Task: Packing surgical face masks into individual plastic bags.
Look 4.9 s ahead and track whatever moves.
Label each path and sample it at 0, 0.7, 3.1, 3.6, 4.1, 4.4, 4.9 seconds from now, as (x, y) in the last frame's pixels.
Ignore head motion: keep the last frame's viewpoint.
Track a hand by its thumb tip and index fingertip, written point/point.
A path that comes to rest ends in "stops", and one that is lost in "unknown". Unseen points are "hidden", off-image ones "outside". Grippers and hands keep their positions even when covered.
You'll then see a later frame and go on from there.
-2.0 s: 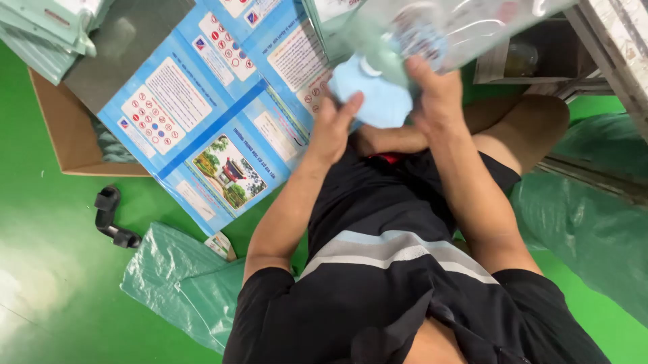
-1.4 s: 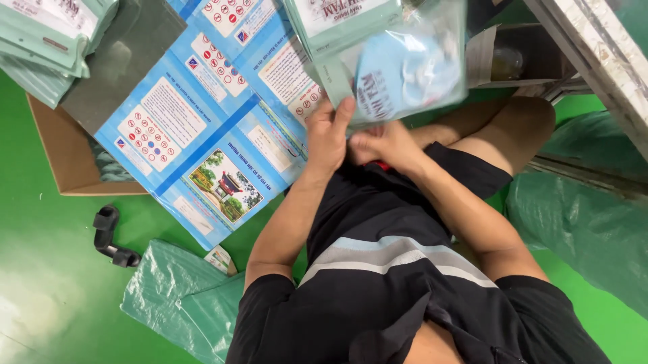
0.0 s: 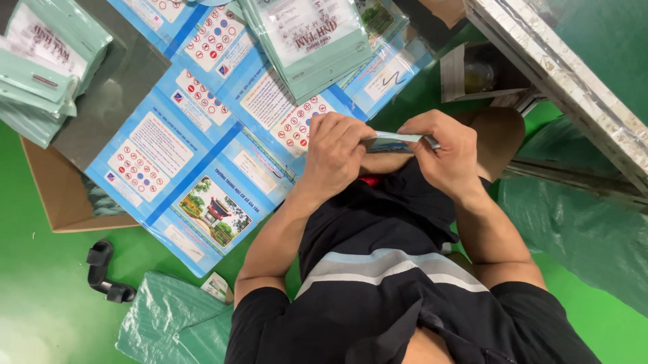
stack of blue face masks: (390, 146) (531, 141) hidden hidden hidden hidden hidden
green printed plastic bag: (395, 143) (539, 134) hidden hidden hidden hidden hidden
stack of blue face masks: hidden hidden outside outside outside (446, 16) (342, 56)
left hand: (363, 145)/(370, 135) (499, 109)/(518, 99) outside unknown
right hand: (405, 134)/(405, 130) (586, 125)/(593, 126) (584, 12)/outside (583, 19)/outside (601, 4)/outside (440, 51)/(450, 11) (347, 79)/(349, 41)

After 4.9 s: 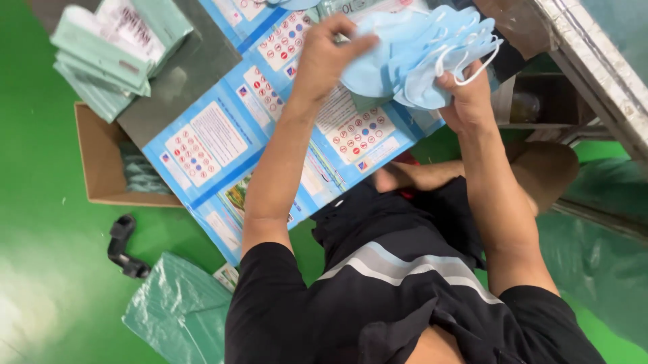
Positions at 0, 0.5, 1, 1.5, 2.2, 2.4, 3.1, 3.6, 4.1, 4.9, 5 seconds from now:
stack of blue face masks: (435, 56) (420, 106) (391, 123) (399, 124) (287, 207) (393, 88) (379, 120) (336, 97) (335, 91) (369, 103) (378, 113)
green printed plastic bag: (364, 12) (364, 12) (364, 12) (364, 12) (364, 12) (364, 12) (364, 12) (364, 12) (369, 59) (365, 51) (362, 59)
right hand: (437, 79)/(440, 43) (422, 113)/(424, 95) (391, 148)/(414, 86) (394, 151)/(437, 85) (417, 162)/(406, 123) (405, 167)/(392, 137) (394, 141)/(405, 104) (434, 76)/(425, 69) (405, 72)/(407, 72) (399, 77)/(403, 77) (405, 62)/(412, 62)

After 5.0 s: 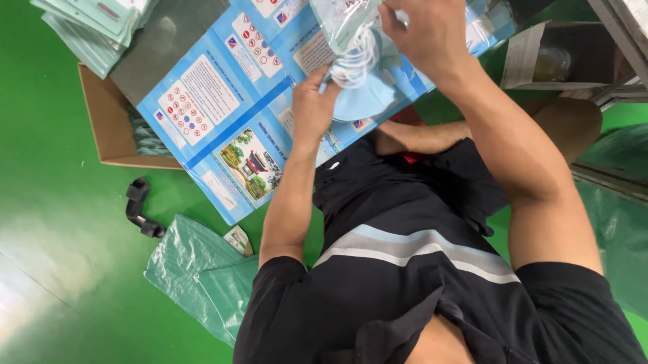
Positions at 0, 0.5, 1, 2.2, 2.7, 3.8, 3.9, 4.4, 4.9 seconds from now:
stack of blue face masks: (359, 79) (364, 87) (388, 83) (554, 59) (593, 45) (555, 75) (573, 62) outside hidden
green printed plastic bag: (349, 18) (359, 37) (415, 28) (534, 61) (560, 52) (503, 68) (517, 55) outside hidden
left hand: (342, 75)/(341, 69) (342, 88)/(339, 74) (366, 109)/(369, 99) (529, 64)/(557, 17) (550, 34)/(585, 14) (506, 1)/outside outside outside outside
right hand: (381, 18)/(387, 19) (382, 82)/(416, 38) (404, 72)/(407, 50) (571, 68)/(580, 56) (589, 52)/(614, 26) (597, 34)/(617, 15) (615, 36)/(639, 11) outside (643, 158)/(596, 85)

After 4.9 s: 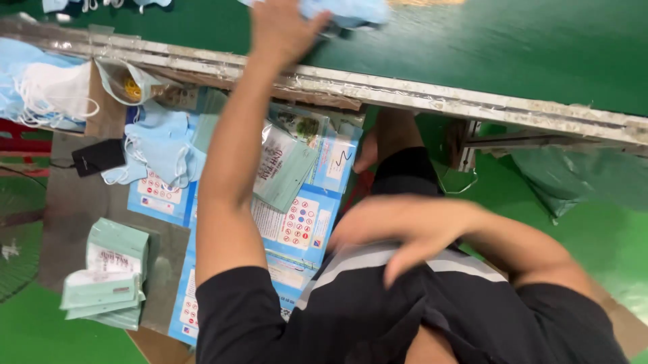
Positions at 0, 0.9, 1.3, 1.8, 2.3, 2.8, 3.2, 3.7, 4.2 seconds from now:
stack of blue face masks: (339, 10) outside (393, 22) (391, 11) (390, 0) (373, 22) (347, 59) (210, 215) (227, 261)
left hand: (329, 15)/outside (345, 40)/outside (333, 35)/outside unknown
right hand: (388, 281)/(344, 249) (452, 340)/(444, 362) (373, 149)/(352, 134) unknown

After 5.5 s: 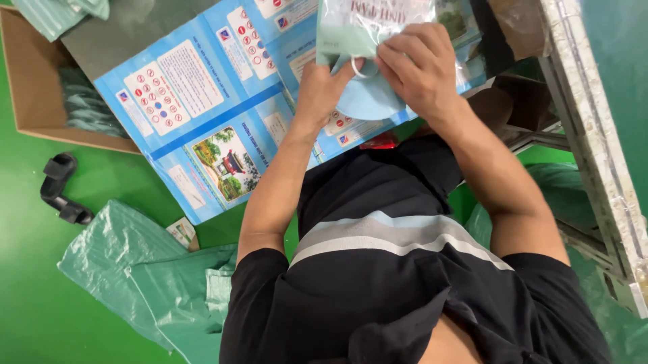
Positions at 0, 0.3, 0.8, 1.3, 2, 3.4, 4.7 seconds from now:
stack of blue face masks: (370, 89) (388, 91) (427, 40) (425, 75) (448, 113) (452, 115) hidden
green printed plastic bag: (375, 22) (400, 30) (431, 27) (425, 71) (446, 109) (454, 111) hidden
left hand: (360, 62)/(355, 50) (372, 78)/(367, 61) (361, 64)/(373, 69) (388, 77)/(386, 64) (423, 99)/(428, 93) (420, 97)/(433, 90) (512, 347)/(625, 360)
right hand: (383, 54)/(389, 39) (404, 61)/(415, 31) (401, 67)/(409, 47) (417, 110)/(433, 85) (452, 102)/(462, 90) (473, 99)/(478, 97) outside

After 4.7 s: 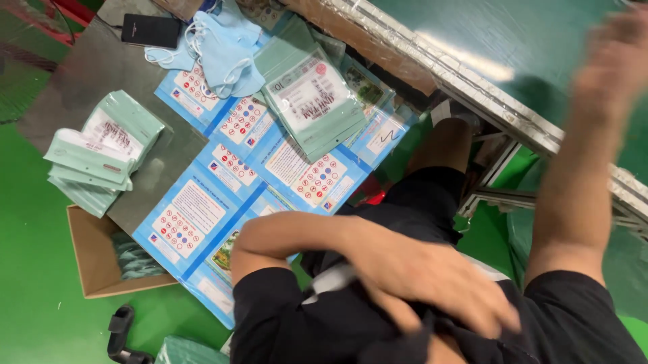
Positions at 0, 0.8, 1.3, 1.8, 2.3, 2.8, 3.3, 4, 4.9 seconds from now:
stack of blue face masks: hidden hidden hidden outside outside outside (255, 42) (214, 92) (273, 172)
right hand: (624, 25)/(627, 19) outside outside outside (416, 21)/outside outside (450, 225)/(437, 209) (344, 250)/(346, 264) (283, 190)/(269, 139)

